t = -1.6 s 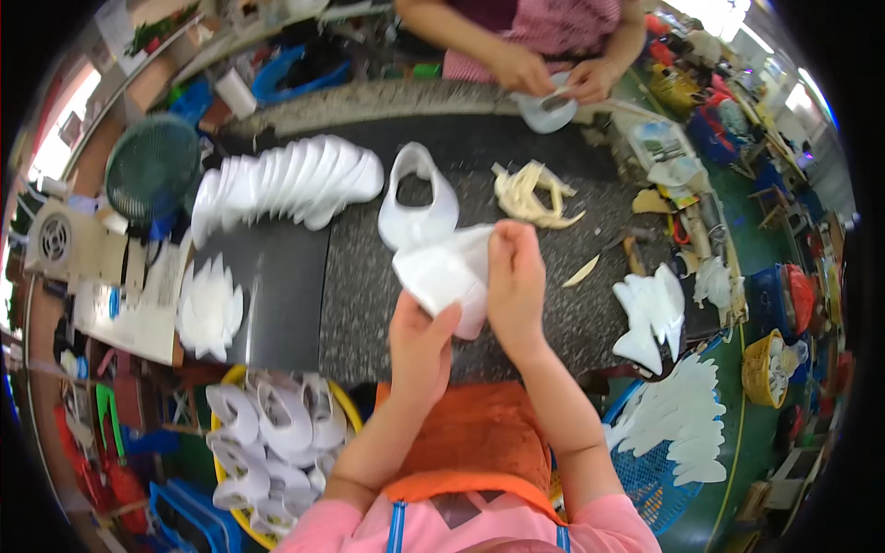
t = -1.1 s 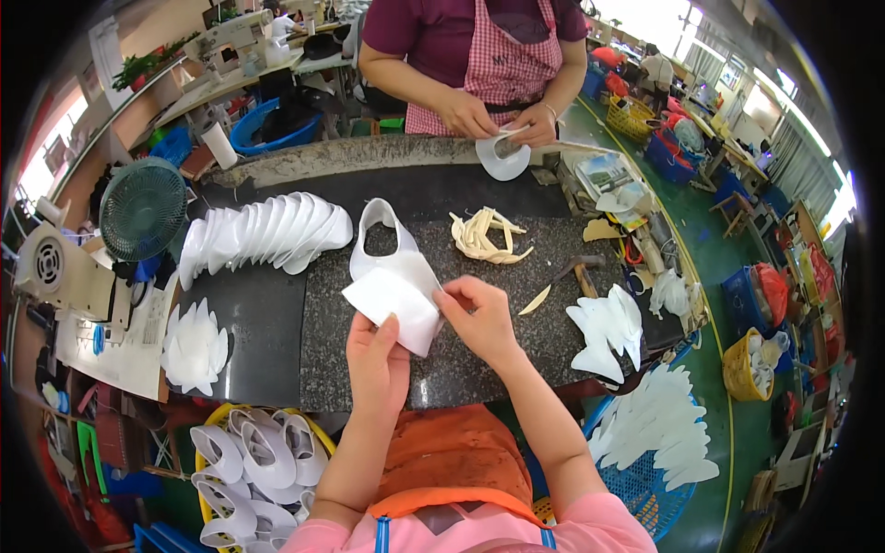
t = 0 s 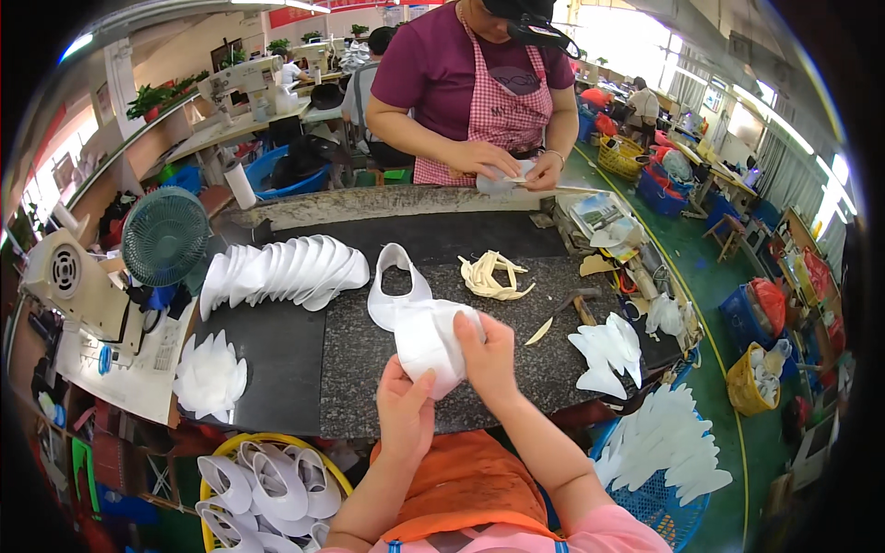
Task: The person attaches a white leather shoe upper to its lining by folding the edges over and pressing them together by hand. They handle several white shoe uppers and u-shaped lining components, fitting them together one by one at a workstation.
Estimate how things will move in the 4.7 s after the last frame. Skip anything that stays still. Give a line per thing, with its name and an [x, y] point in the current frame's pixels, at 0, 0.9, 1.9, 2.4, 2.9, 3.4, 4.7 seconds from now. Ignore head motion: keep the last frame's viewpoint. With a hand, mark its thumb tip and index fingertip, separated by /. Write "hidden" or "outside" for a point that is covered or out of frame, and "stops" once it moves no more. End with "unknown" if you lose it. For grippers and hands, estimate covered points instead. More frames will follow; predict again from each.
white leather shoe upper with lining: [434, 341] [417, 364] [450, 362] [447, 363] [466, 367] [466, 361] [479, 354]
thin beige strip: [539, 330] [549, 251] [451, 391] [453, 400] [465, 397] hidden hidden
left hand: [434, 374]/[427, 354] [437, 418]/[445, 398] [457, 435]/[462, 410] [459, 435]/[463, 407] [468, 430]/[469, 416] [474, 419]/[472, 404] [484, 413]/[487, 390]
right hand: [453, 315]/[439, 322] [555, 260]/[553, 254] [463, 380]/[464, 379] [463, 390]/[464, 389] [476, 392]/[476, 388] [481, 383]/[485, 377] [505, 375]/[504, 364]

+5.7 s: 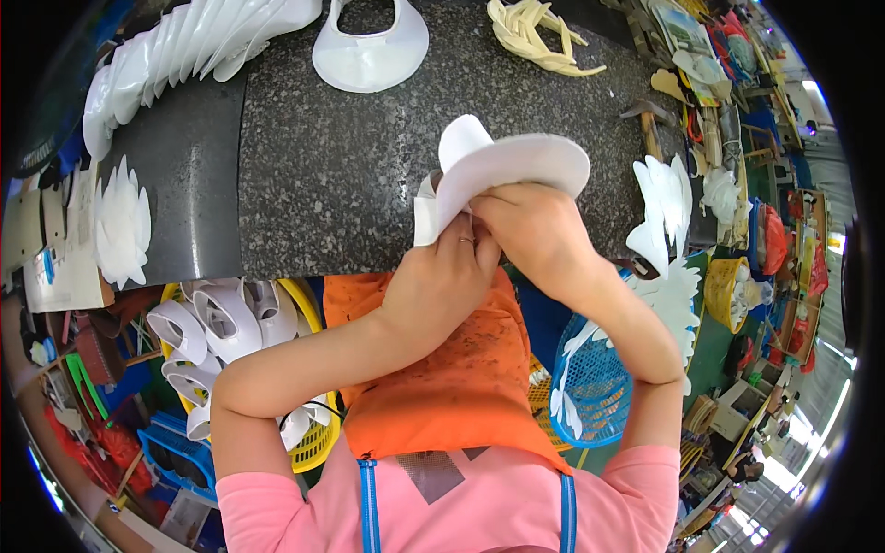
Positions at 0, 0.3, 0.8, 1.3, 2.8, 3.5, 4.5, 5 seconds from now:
white leather shoe upper with lining: [495, 170] [483, 174] [465, 160] [423, 186] [420, 184] [408, 190] [392, 182] [379, 154]
left hand: [461, 256]/[468, 227] [446, 258]/[453, 233] [379, 260]/[393, 231] [371, 270]/[383, 243] [396, 272]/[402, 251] [393, 270]/[399, 245] [337, 268]/[372, 236] [357, 235]/[373, 204]
right hand: [491, 227]/[476, 206] [487, 232]/[471, 216] [461, 242]/[458, 220] [442, 259]/[429, 226] [441, 219]/[429, 207] [454, 248]/[429, 227] [382, 217]/[379, 202] [403, 185]/[406, 177]

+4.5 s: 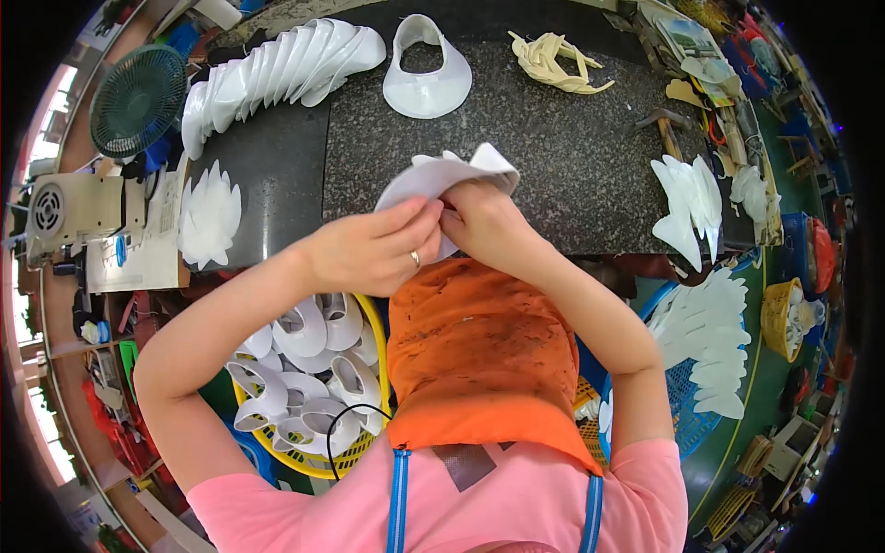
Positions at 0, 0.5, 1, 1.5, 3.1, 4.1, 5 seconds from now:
white leather shoe upper with lining: [447, 185] [436, 166] [436, 174] [434, 177] [442, 188] [446, 158] [462, 157]
left hand: [401, 252]/[430, 225] [419, 233]/[433, 207] [413, 212]/[419, 189] [424, 238]/[435, 219] [415, 242]/[444, 207] [481, 206]/[471, 177] [471, 199]/[467, 191]
right hand: [440, 216]/[438, 204] [457, 192]/[459, 185] [453, 197]/[462, 197] [466, 214]/[459, 203] [460, 247]/[451, 224] [513, 200]/[509, 190] [494, 190]/[493, 184]

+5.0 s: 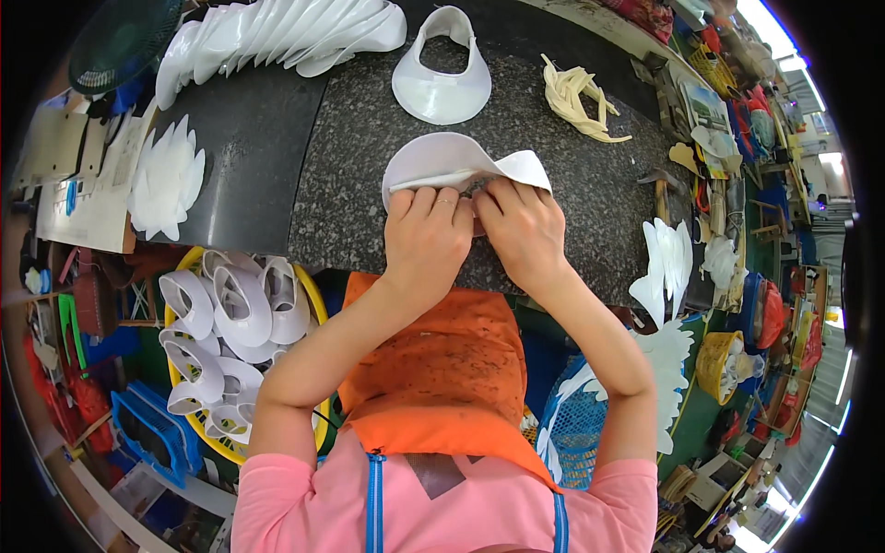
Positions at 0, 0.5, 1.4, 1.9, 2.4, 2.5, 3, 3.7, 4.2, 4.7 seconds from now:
white leather shoe upper with lining: [462, 171] [457, 181] [461, 197] [460, 187] [447, 194] [449, 198] [463, 198] [520, 164] [518, 184] [526, 201]
left hand: [461, 218]/[459, 209] [453, 233]/[451, 227] [446, 248]/[456, 222] [445, 251]/[455, 222] [422, 272]/[441, 236] [422, 268]/[440, 233] [458, 260]/[473, 222] [469, 237]/[488, 219] [470, 238]/[480, 228] [449, 254]/[465, 226]
right hand: [486, 214]/[487, 208] [485, 223]/[484, 209] [489, 244]/[482, 222] [491, 245]/[488, 230] [483, 255]/[470, 223] [481, 248]/[471, 218] [514, 278]/[502, 251] [514, 229]/[516, 221] [518, 256]/[511, 240] [515, 261]/[512, 238]

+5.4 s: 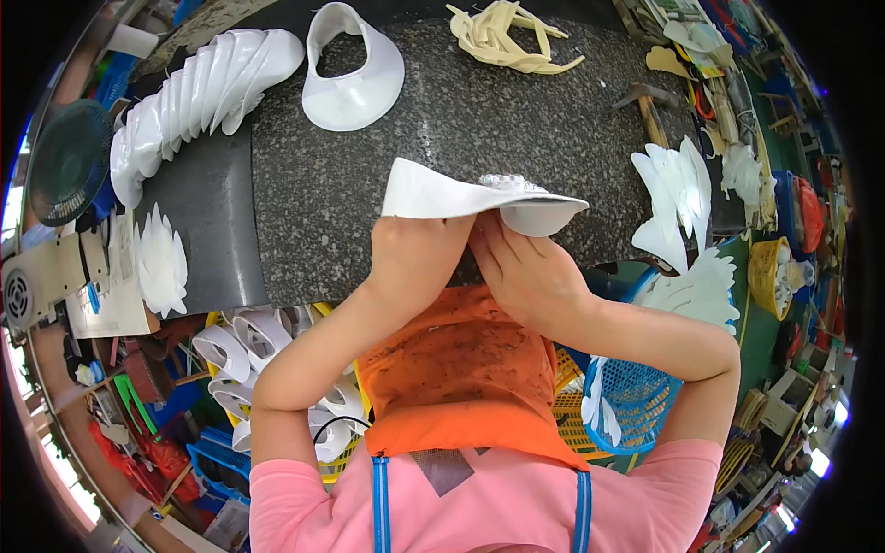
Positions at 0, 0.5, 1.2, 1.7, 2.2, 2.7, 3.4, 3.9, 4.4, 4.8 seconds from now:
white leather shoe upper with lining: [481, 198] [469, 194] [458, 146] [480, 141] [481, 140] [482, 146] [470, 166] [471, 200] [483, 181] [472, 162]
left hand: [449, 217]/[463, 191] [440, 226]/[456, 200] [434, 219]/[437, 197] [437, 175]/[434, 168] [432, 172]/[432, 165] [434, 184]/[435, 177] [424, 212]/[435, 197] [417, 246]/[444, 206] [440, 237]/[455, 206] [413, 229]/[438, 191]
right hand: [498, 275]/[483, 225] [484, 264]/[475, 223] [486, 244]/[467, 201] [482, 238]/[465, 203] [477, 228]/[466, 199] [475, 222]/[467, 197] [480, 232]/[467, 205] [506, 269]/[489, 223] [503, 261]/[489, 224] [481, 224]/[476, 209]

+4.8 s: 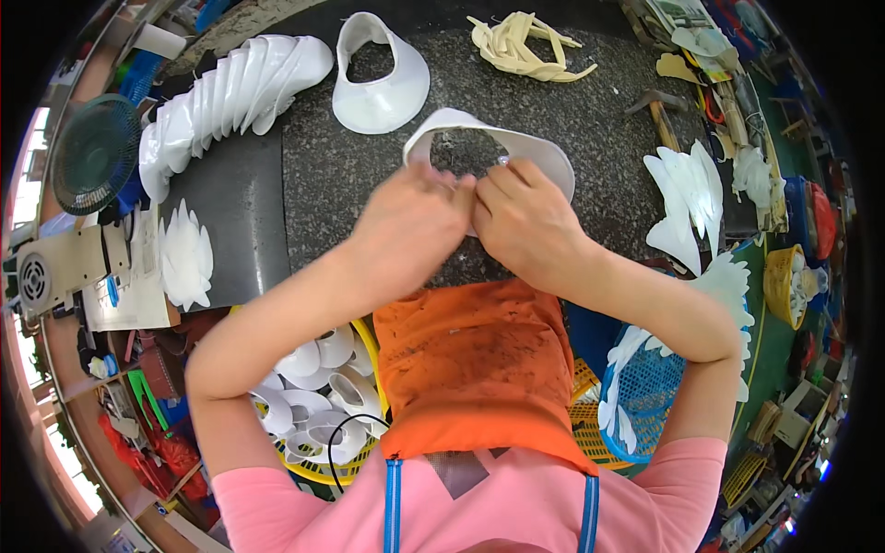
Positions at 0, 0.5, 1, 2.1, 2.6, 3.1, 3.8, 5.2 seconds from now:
white leather shoe upper with lining: [489, 163] [484, 172] [470, 184] [475, 195] [466, 192] [470, 195] [466, 189] [470, 203]
left hand: [433, 228]/[457, 191] [452, 213]/[461, 199] [428, 225]/[434, 219] [461, 266]/[467, 231] [462, 235]/[463, 225] [469, 274]/[478, 244] [516, 258]/[519, 196] [452, 172]/[445, 157]
right hand: [498, 223]/[493, 209] [504, 207]/[504, 204] [481, 239]/[480, 228] [507, 252]/[495, 230] [493, 286]/[487, 253] [519, 224]/[532, 221] [534, 232]/[542, 227] [504, 182]/[511, 175]

